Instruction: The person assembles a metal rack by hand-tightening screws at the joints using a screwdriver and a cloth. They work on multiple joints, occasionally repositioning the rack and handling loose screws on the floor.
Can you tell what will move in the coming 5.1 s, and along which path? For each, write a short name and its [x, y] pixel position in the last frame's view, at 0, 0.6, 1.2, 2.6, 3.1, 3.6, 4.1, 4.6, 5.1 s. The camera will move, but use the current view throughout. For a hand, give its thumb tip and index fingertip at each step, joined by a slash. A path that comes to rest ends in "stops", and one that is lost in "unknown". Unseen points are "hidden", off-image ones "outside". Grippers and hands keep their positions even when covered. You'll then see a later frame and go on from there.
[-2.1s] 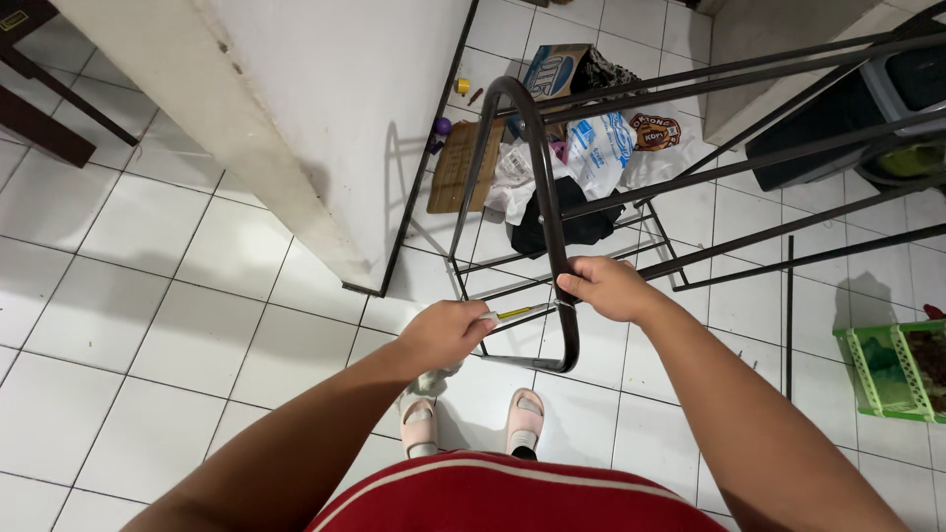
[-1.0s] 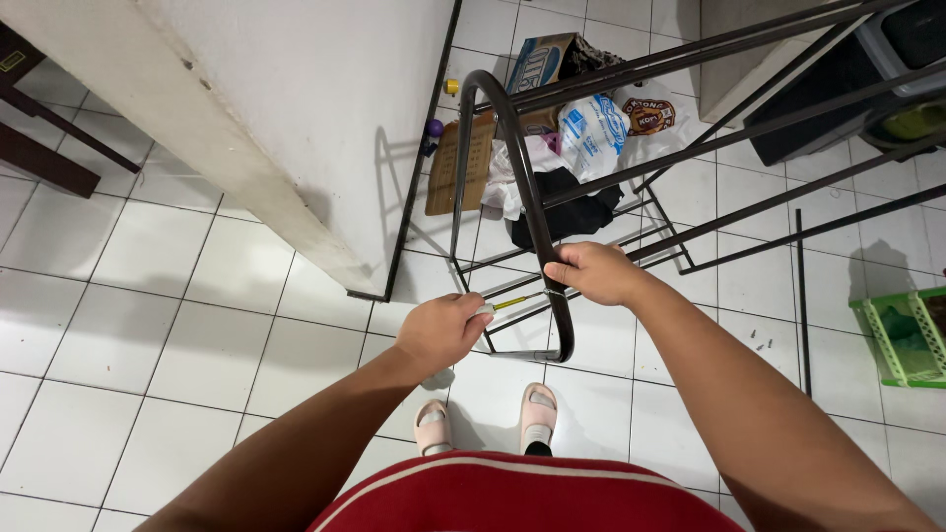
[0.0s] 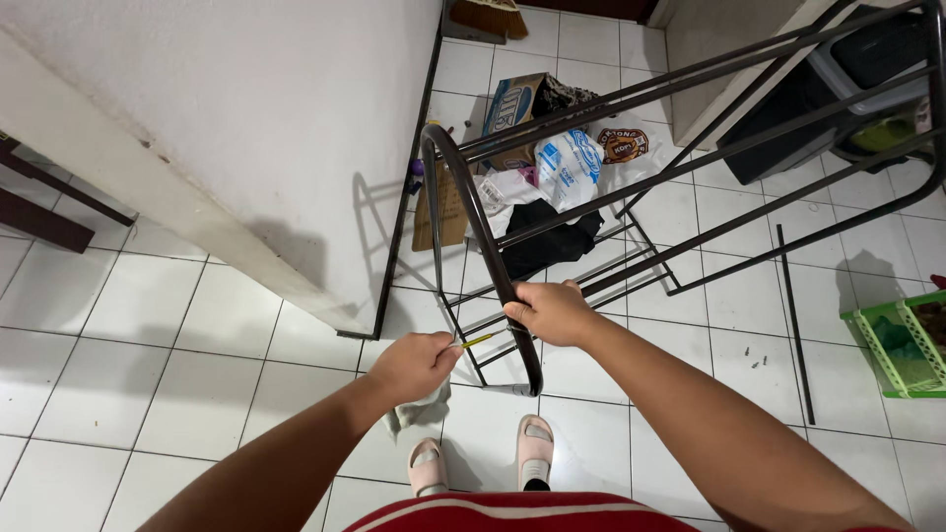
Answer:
dark metal rack: [628, 195] [615, 200] [604, 202] [598, 199] [601, 199] [598, 197] [606, 195] [604, 197] [599, 197]
off-white cloth: [420, 415] [431, 321] [409, 425] [417, 410] [396, 403] [427, 420] [398, 416] [409, 427] [411, 403]
left hand: [459, 349]/[441, 359] [470, 346]/[453, 349] [448, 356]/[429, 363] [447, 351]/[429, 356] [449, 347]/[432, 364] [451, 375]/[435, 360] [443, 356]/[426, 364] [451, 355]/[436, 381] [436, 357]/[419, 349]
right hand: [508, 313]/[512, 311] [535, 334]/[537, 324] [541, 326]/[536, 319] [535, 322]/[535, 313] stops

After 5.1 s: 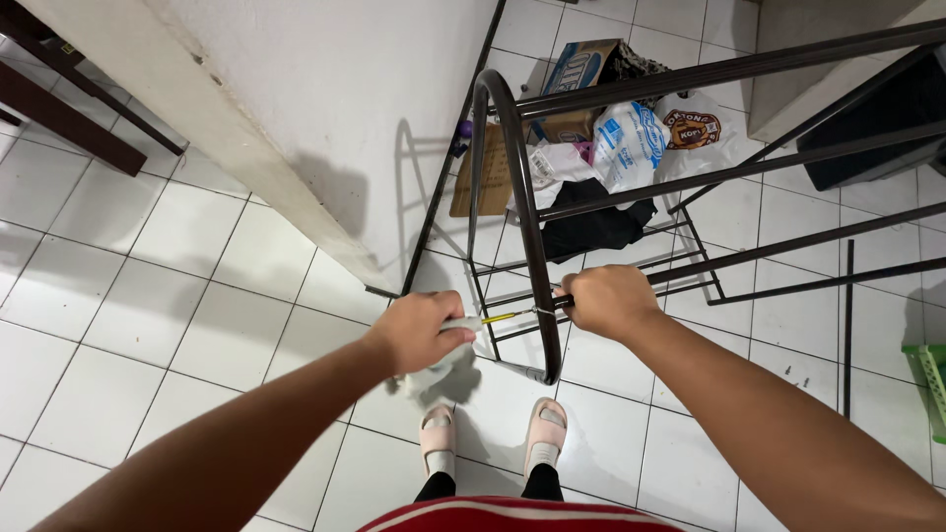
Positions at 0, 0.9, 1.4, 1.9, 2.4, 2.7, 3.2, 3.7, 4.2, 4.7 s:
off-white cloth: [436, 377] [428, 386] [418, 386] [418, 363] [422, 373] [419, 376] [440, 369] [432, 378] [404, 388] [426, 354]
left hand: [467, 335]/[450, 323] [478, 324]/[470, 341] [479, 332]/[469, 347] [479, 327]/[456, 321] [484, 321]/[463, 333] [482, 321]/[459, 342] [475, 340]/[457, 324] [477, 328]/[454, 330] [483, 330]/[466, 348] [468, 324]/[455, 313]

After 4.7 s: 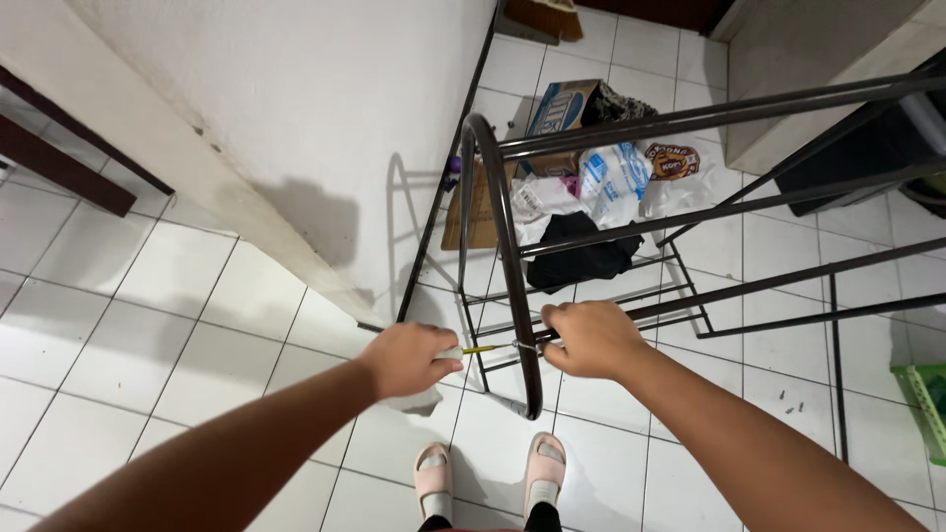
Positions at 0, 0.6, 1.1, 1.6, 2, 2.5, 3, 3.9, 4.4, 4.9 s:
off-white cloth: [414, 399] [391, 418] [380, 408] [406, 418] [391, 413] [381, 426] [385, 434] [381, 405] [385, 420] [353, 369]
left hand: [456, 366]/[444, 356] [458, 364]/[433, 362] [457, 356]/[430, 373] [447, 372]/[435, 355] [449, 371]/[430, 365] [453, 355]/[432, 364] [451, 356]/[435, 373] [455, 352]/[433, 363] [451, 355]/[440, 367] [444, 347]/[435, 342]

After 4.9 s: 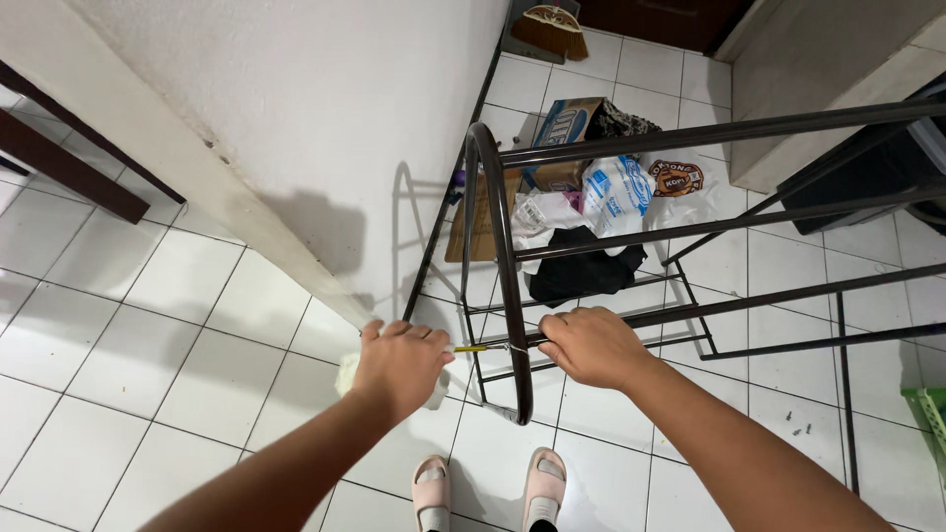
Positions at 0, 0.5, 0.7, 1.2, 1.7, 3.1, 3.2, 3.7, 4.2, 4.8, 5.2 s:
off-white cloth: [355, 377] [395, 423] [389, 424] [377, 416] [349, 366] [386, 404] [400, 406] [412, 404] [387, 438] [352, 361] [367, 434]
left hand: [445, 356]/[436, 351] [448, 362]/[428, 357] [451, 362]/[434, 367] [450, 359]/[441, 376] [444, 363]/[433, 358] [447, 363]/[435, 352] [445, 358]/[431, 350] [446, 364]/[429, 365] [448, 364]/[441, 375] [448, 363]/[426, 359] [448, 360]/[432, 381]

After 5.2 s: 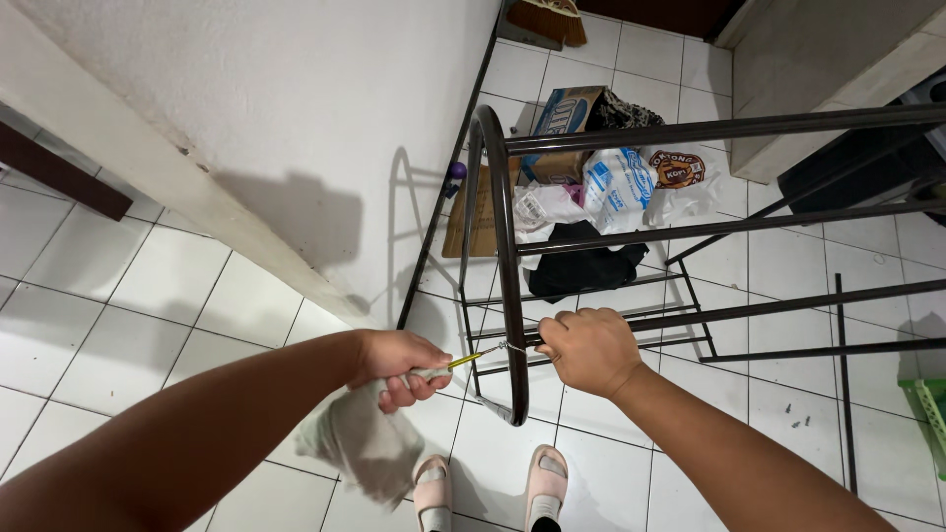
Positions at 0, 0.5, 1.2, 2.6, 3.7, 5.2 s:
yellow screwdriver: [458, 362] [462, 352] [467, 352] [466, 349] [465, 331] [465, 345]
off-white cloth: [364, 440] [382, 403] [381, 427] [397, 414] [346, 328] [345, 353]
left hand: [446, 364]/[430, 387] [437, 370]/[429, 349] [456, 357]/[434, 372] [455, 356]/[437, 365] [446, 338]/[436, 329] [455, 357]/[428, 353]

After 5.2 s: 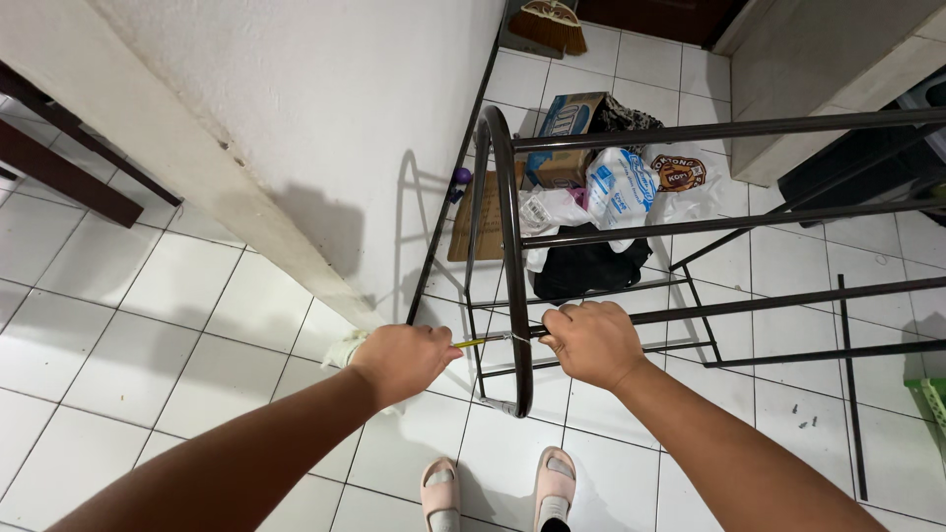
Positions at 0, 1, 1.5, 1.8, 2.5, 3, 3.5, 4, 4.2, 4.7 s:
yellow screwdriver: [466, 343] [462, 304] [492, 304] [484, 303] [500, 325] [488, 314] [498, 331] [484, 315] [461, 330] [357, 335]
off-white cloth: [349, 352] [424, 404] [473, 389] [480, 416] [506, 432] [492, 418] [441, 318] [464, 406] [440, 413] [344, 409]
left hand: [456, 354]/[429, 351] [480, 343]/[480, 319] [507, 324]/[499, 327] [504, 320]/[501, 339] [525, 353]/[521, 349] [519, 335]/[515, 323] [511, 332]/[501, 325] [486, 340]/[476, 338] [452, 359]/[452, 356] [349, 356]/[337, 345]
right hand: [544, 336]/[561, 332] [542, 333]/[554, 325] [540, 330]/[551, 322] [540, 332]/[553, 327] [509, 338]/[513, 332] [535, 336]/[543, 298] [551, 335]/[558, 326] [552, 335]/[559, 322] [557, 335]/[564, 323] [560, 337]/[567, 326]

